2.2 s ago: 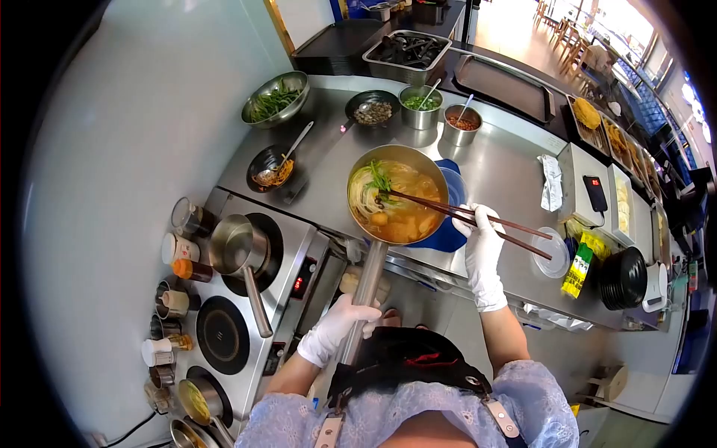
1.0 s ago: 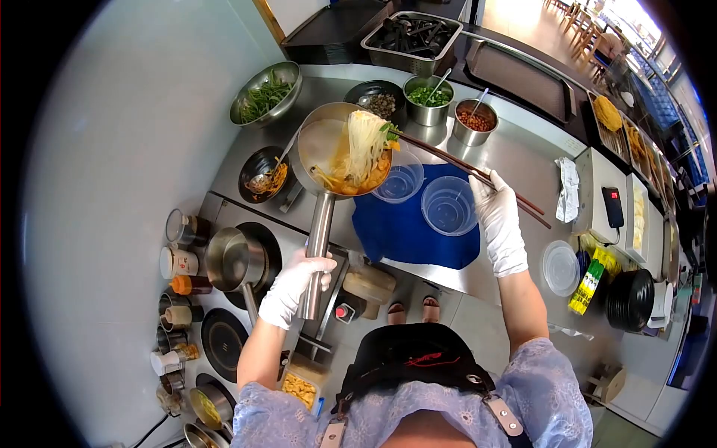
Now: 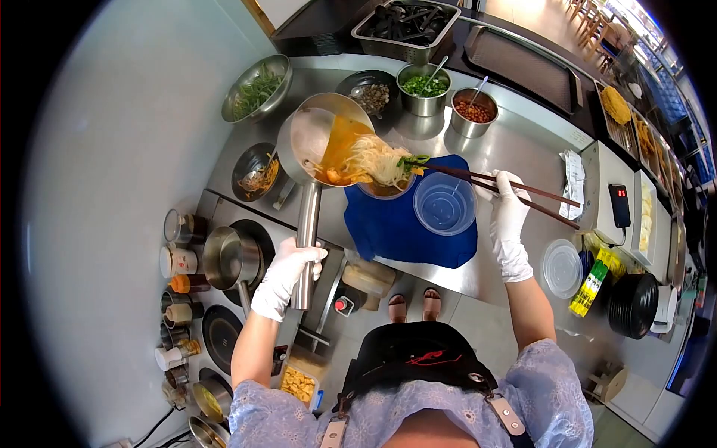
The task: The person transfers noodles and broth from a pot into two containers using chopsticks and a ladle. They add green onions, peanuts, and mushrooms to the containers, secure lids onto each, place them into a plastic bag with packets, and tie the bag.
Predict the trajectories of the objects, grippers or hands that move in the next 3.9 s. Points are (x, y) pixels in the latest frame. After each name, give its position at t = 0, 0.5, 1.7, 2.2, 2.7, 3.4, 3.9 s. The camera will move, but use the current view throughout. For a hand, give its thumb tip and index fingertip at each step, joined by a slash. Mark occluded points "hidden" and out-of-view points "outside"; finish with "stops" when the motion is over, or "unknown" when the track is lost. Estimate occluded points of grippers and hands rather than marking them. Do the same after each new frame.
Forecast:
steel saucepan with long handle: (326, 141) (329, 142) (336, 144) (338, 144) (345, 142) (350, 142) (357, 142)
pair of long brown chopsticks: (496, 185) (436, 227) (519, 204) (531, 221) (452, 151) (491, 186) (461, 175)
left hand: (323, 253)/(318, 248) (329, 254)/(322, 248) (334, 257)/(325, 253) (334, 258)/(324, 253) stops
right hand: (505, 174)/(498, 174) (414, 220)/(409, 213) (505, 194)/(502, 190) (524, 213)/(522, 211) (437, 145)/(433, 143) (471, 176)/(470, 174) (445, 167)/(442, 167)

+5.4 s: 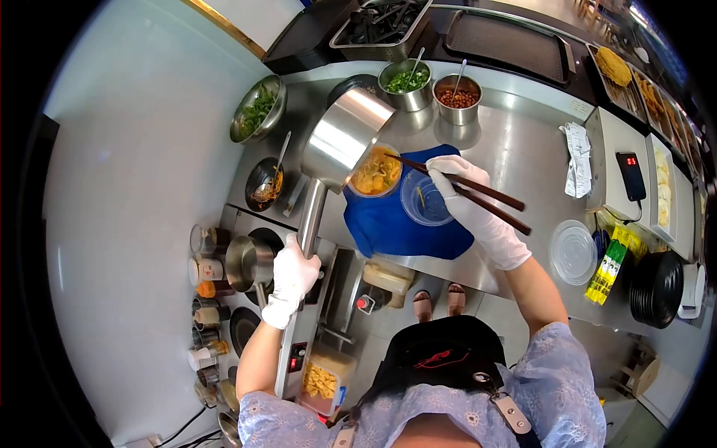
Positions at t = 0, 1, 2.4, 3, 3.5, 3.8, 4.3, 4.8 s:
steel saucepan with long handle: (346, 139) (197, 361) (243, 347) stops
steel saucepan with long handle: (229, 394) (229, 394) (229, 394) (234, 402) (211, 393) (217, 358) (311, 266) (373, 190)
pair of long brown chopsticks: (457, 185) (421, 179) (211, 413) (213, 395) (210, 414) (221, 393) (367, 310) (489, 241)
left hand: (312, 257)/(298, 245) (264, 425)/(263, 414) (263, 439)/(272, 434) (266, 435)/(267, 431) outside/(252, 442) (253, 440)/(254, 433) (303, 407)/(305, 394) (337, 344)/(338, 332)
right hand: (432, 173)/(433, 170) (467, 174)/(451, 176) (212, 415)/(213, 415) (214, 399)/(215, 398) (209, 415)/(206, 415) (218, 391)/(215, 387) (388, 313)/(380, 303) (512, 240)/(501, 229)

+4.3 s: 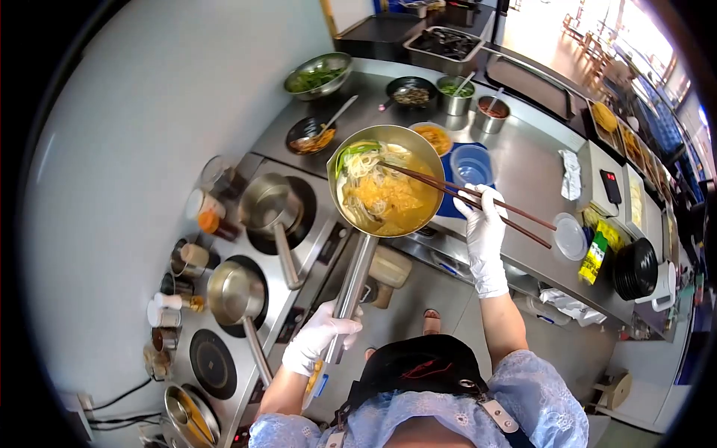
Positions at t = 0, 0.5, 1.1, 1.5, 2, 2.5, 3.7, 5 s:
steel saucepan with long handle: (387, 181) (442, 143) (445, 132) (443, 130) (444, 132) (447, 135) (451, 127) (436, 127)
pair of long brown chopsticks: (467, 195) (537, 174) (548, 177) (559, 176) (565, 174) (568, 175) (552, 164) (564, 166)
left hand: (359, 327)/(359, 314) (425, 235)/(421, 230) (430, 204)/(423, 198) (446, 207)/(436, 200) (450, 210)/(440, 203) (442, 212)/(430, 201) (454, 201)/(444, 190) (449, 208)/(442, 198)
right hand: (490, 191)/(480, 187) (551, 172)/(543, 168) (557, 175)/(552, 171) (569, 174)/(563, 171) (565, 170)/(560, 166) (566, 168)/(562, 165) (543, 156)/(541, 153) (559, 158)/(559, 154)

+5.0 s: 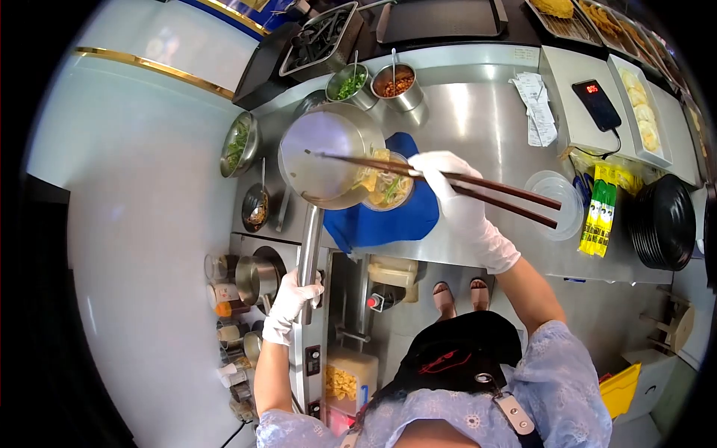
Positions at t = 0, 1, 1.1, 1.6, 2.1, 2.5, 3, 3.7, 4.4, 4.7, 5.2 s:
steel saucepan with long handle: (332, 156) (331, 161) (332, 163) (332, 161) (342, 155) (352, 154) (347, 153) (346, 153) (348, 151) (347, 149) (235, 241)
pair of long brown chopsticks: (437, 179) (431, 206) (428, 202) (434, 200) (441, 187) (464, 187) (457, 202) (439, 186) (455, 197) (476, 199) (481, 181)
left hand: (320, 291)/(317, 278) (312, 292)/(312, 279) (312, 292)/(312, 280) (315, 289)/(310, 280) (318, 282)/(309, 268) (320, 282)/(306, 265) (319, 286)/(309, 271) (318, 288)/(309, 271) (320, 289)/(306, 276) (321, 288)/(310, 277) (271, 377)/(278, 361)
right hand: (423, 172)/(418, 165) (399, 201)/(394, 197) (396, 198)/(390, 191) (404, 195)/(399, 191) (410, 185)/(407, 181) (445, 186)/(439, 180) (442, 202)/(438, 200) (421, 191)/(416, 187) (435, 207)/(431, 203) (454, 209)/(451, 206) (453, 184)/(445, 181)

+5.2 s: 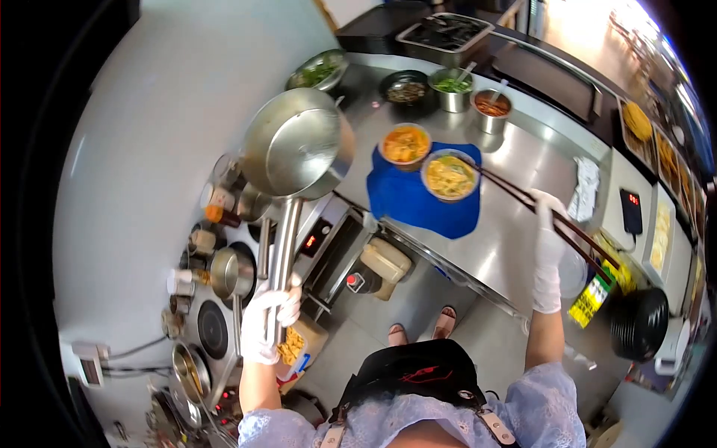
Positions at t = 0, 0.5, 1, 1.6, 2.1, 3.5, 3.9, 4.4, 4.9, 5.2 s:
steel saucepan with long handle: (298, 144) (158, 333) (201, 338) (204, 330) stops
pair of long brown chopsticks: (542, 213) (338, 210) (212, 332) (206, 327) stops
long steel ladle: (193, 381) (193, 381) (193, 381) (193, 381) (197, 389) (187, 362) (179, 383) (178, 394) (184, 389) (243, 386)
left hand: (284, 293)/(296, 280) (194, 412)/(197, 403) (212, 376)/(216, 373) (232, 402)/(242, 394) (235, 412)/(240, 404) (211, 415)/(212, 413) (228, 428)/(228, 425) (227, 424)/(228, 420) (245, 407)/(248, 410) (260, 394)/(265, 396)
right hand: (540, 200)/(535, 194) (323, 242)/(303, 233) (195, 351)/(187, 353) (190, 339)/(180, 343) (202, 412)/(208, 417) (195, 375)/(191, 365) (178, 392)/(180, 395) (177, 399)/(181, 407) (201, 426)/(201, 423) (285, 438)/(281, 425)

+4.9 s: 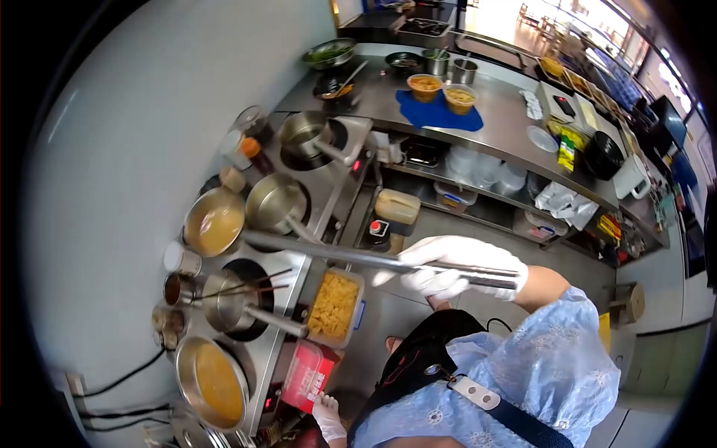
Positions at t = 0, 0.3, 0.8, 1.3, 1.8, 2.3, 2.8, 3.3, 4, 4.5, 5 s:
long steel ladle: (314, 250) (466, 125) (513, 90) (506, 86) (504, 85) (504, 83) (448, 85) (223, 332) (234, 381) stops
left hand: (314, 393)/(320, 395) (332, 361)/(340, 361) (366, 322)/(374, 321) (371, 319)/(379, 319) (374, 320)/(382, 319) (376, 324)/(385, 323) (373, 347)/(381, 344) (342, 407)/(347, 400) (351, 389)/(357, 387) (305, 318)/(317, 308) (259, 246)/(259, 243)
right hand: (404, 260)/(384, 283) (521, 155)/(505, 164) (536, 113)/(533, 116) (525, 112)/(528, 116) (523, 113)/(524, 116) (526, 109)/(527, 114) (516, 118)/(500, 125) (275, 323)/(273, 341) (279, 369)/(293, 377) (414, 164)/(410, 171) (416, 149)/(409, 148)

